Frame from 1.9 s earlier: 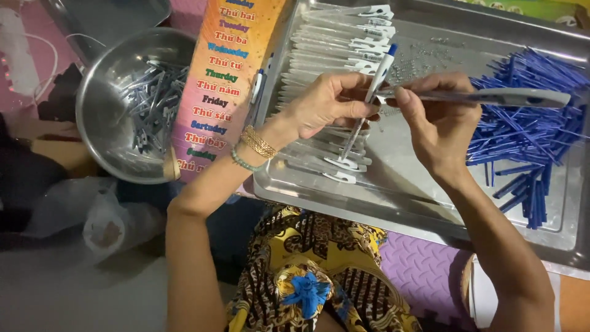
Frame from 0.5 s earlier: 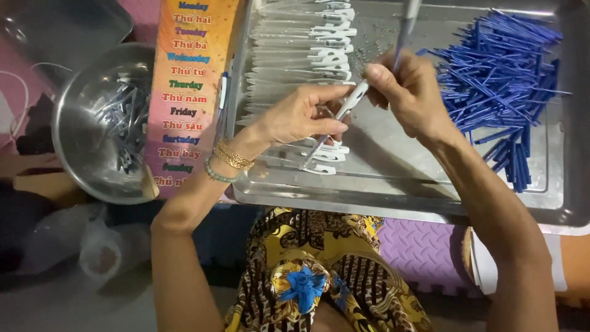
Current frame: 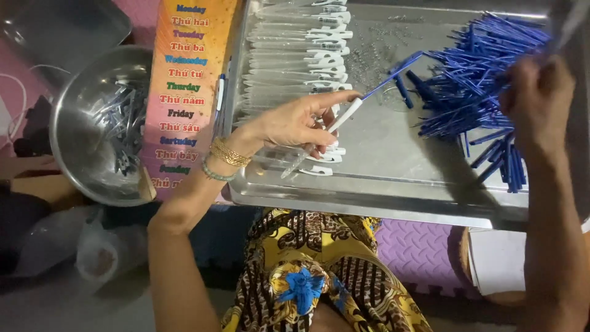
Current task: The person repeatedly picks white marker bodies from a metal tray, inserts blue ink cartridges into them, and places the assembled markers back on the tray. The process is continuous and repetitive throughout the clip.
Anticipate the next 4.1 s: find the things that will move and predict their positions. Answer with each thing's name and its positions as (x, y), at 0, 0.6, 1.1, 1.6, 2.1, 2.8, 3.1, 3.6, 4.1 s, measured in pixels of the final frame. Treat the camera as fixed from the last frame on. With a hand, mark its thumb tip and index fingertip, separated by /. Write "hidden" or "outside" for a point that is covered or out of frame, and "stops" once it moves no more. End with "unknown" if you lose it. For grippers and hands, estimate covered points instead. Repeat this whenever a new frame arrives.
white and blue retractable pen with grey grip: (562, 37) (513, 32) (489, 39) (530, 74) (519, 125) (511, 97) (449, 86) (444, 92) (372, 170)
clear pen with white clip: (323, 136) (332, 85) hidden hidden hidden hidden hidden hidden hidden
clear pen with white clip: (218, 105) (218, 105) (218, 105) (218, 105) (211, 118) (234, 60) (318, 88) (338, 95) (338, 100)
left hand: (334, 144)/(358, 94) (307, 73)/(330, 71) (334, 66)/(330, 71) (294, 163)/(305, 155) (224, 118)/(214, 107) (243, 90)/(248, 66) (325, 100)/(328, 71) (347, 111)/(352, 83) (348, 106)/(348, 91)
right hand: (521, 59)/(516, 68) (478, 39)/(465, 48) (455, 52)/(442, 55) (487, 98)/(480, 110) (494, 138)/(507, 135) (490, 94)/(443, 107) (370, 92)/(386, 79) (364, 89)/(384, 85) (344, 117)/(348, 123)

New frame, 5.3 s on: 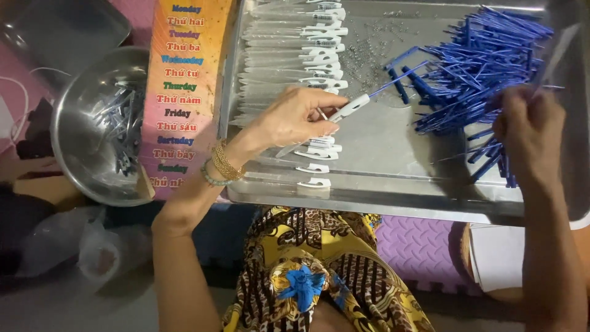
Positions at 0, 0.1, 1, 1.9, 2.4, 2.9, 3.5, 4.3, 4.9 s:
white and blue retractable pen with grey grip: (551, 65) (529, 79) (472, 74) (502, 61) hidden hidden hidden hidden (421, 47)
clear pen with white clip: hidden hidden hidden hidden hidden hidden (208, 82) (195, 84) (364, 112)
thin blue ink refill: (396, 80) (397, 80) (417, 80) (385, 104) hidden hidden hidden hidden hidden
left hand: (335, 128)/(352, 106) (335, 128)/(352, 108) (345, 81)/(338, 80) (357, 133)/(357, 106) (310, 76)/(324, 75) (214, 135)/(210, 113) (198, 114)/(202, 94) (188, 101)/(189, 114) (349, 140)/(354, 127)
right hand: (508, 91)/(490, 107) (510, 97)/(501, 112) (448, 69)/(436, 74) (446, 73)/(431, 84) (569, 68)/(543, 71) unknown

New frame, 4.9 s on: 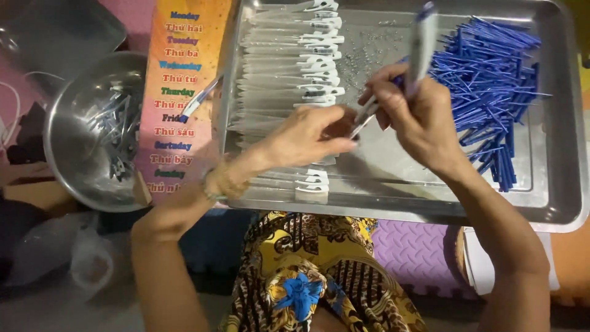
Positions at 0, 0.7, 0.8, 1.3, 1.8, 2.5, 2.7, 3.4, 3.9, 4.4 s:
white and blue retractable pen with grey grip: (419, 55) (466, 78) (462, 79) (442, 84) (445, 85) (383, 163) (440, 130) (412, 57) (481, 63) (538, 68)
clear pen with white clip: (364, 118) (343, 103) (345, 107) (344, 109) (343, 111) (342, 103) (343, 104) (343, 128) (338, 134) (324, 129)
left hand: (349, 145)/(354, 132) (343, 112)/(356, 88) (345, 115)/(357, 80) (348, 117)/(358, 92) (349, 121)/(358, 98) (351, 113)/(352, 87) (349, 113)/(356, 93) (352, 139)/(370, 116) (349, 140)/(366, 107) (335, 133)/(353, 90)
right hand: (381, 87)/(370, 86) (379, 85)/(388, 82) (377, 85)/(387, 84) (359, 91)/(370, 89) (364, 91)/(372, 89) (346, 109)/(349, 113) (363, 93)/(365, 98) (381, 98)/(379, 100) (462, 49)/(450, 77) (516, 93)/(511, 104)

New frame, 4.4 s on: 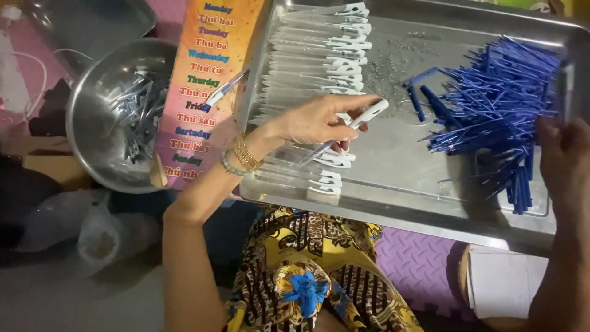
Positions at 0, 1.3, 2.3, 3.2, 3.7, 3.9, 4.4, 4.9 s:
white and blue retractable pen with grey grip: (570, 92) (475, 45) (530, 137) (485, 106) (444, 68) (380, 105) (352, 110) (431, 82)
clear pen with white clip: (346, 132) (346, 56) hidden hidden hidden hidden hidden hidden
clear pen with white clip: (228, 88) (228, 88) (228, 88) (231, 74) (228, 53) (327, 99) (332, 63) (331, 92)
left hand: (357, 136)/(379, 96) (322, 47)/(325, 56) (305, 181)/(309, 169) (233, 91)/(232, 73) (226, 65)/(222, 55) (323, 100)/(330, 88) (345, 73)/(342, 49) (335, 81)/(342, 53)
right hand: (544, 115)/(537, 126) (455, 72)/(451, 79) (519, 139)/(519, 135) (465, 113)/(458, 106) (412, 85)/(404, 65) (378, 108)/(367, 75) (364, 116)/(358, 102) (381, 98)/(367, 104)

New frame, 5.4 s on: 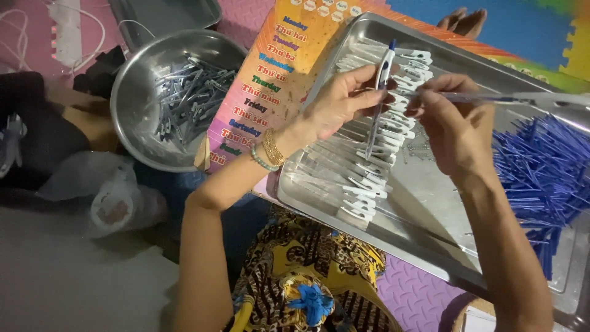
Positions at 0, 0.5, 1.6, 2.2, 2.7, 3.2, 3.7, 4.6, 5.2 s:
white and blue retractable pen with grey grip: (507, 98) (490, 100) (399, 166) (426, 159) (477, 77) (528, 101) (581, 127) (582, 127) (575, 130)
clear pen with white clip: (380, 98) (382, 99) (379, 115) (377, 118) (393, 129) (382, 127) (414, 140) (437, 122) hidden
left hand: (384, 100)/(395, 71) (387, 106)/(398, 71) (388, 119)/(393, 94) (386, 123)/(394, 102) (393, 141)/(408, 119) (387, 135)/(402, 116) (425, 159)/(432, 146) (427, 130)/(446, 125) (422, 99)/(420, 108)
right hand: (424, 95)/(429, 89) (420, 90)/(427, 90) (383, 124)/(383, 123) (389, 118)/(390, 119) (431, 106)/(429, 116) outside/(576, 175) (530, 130)/(517, 147) (522, 141)/(510, 151) (545, 145)/(528, 151)

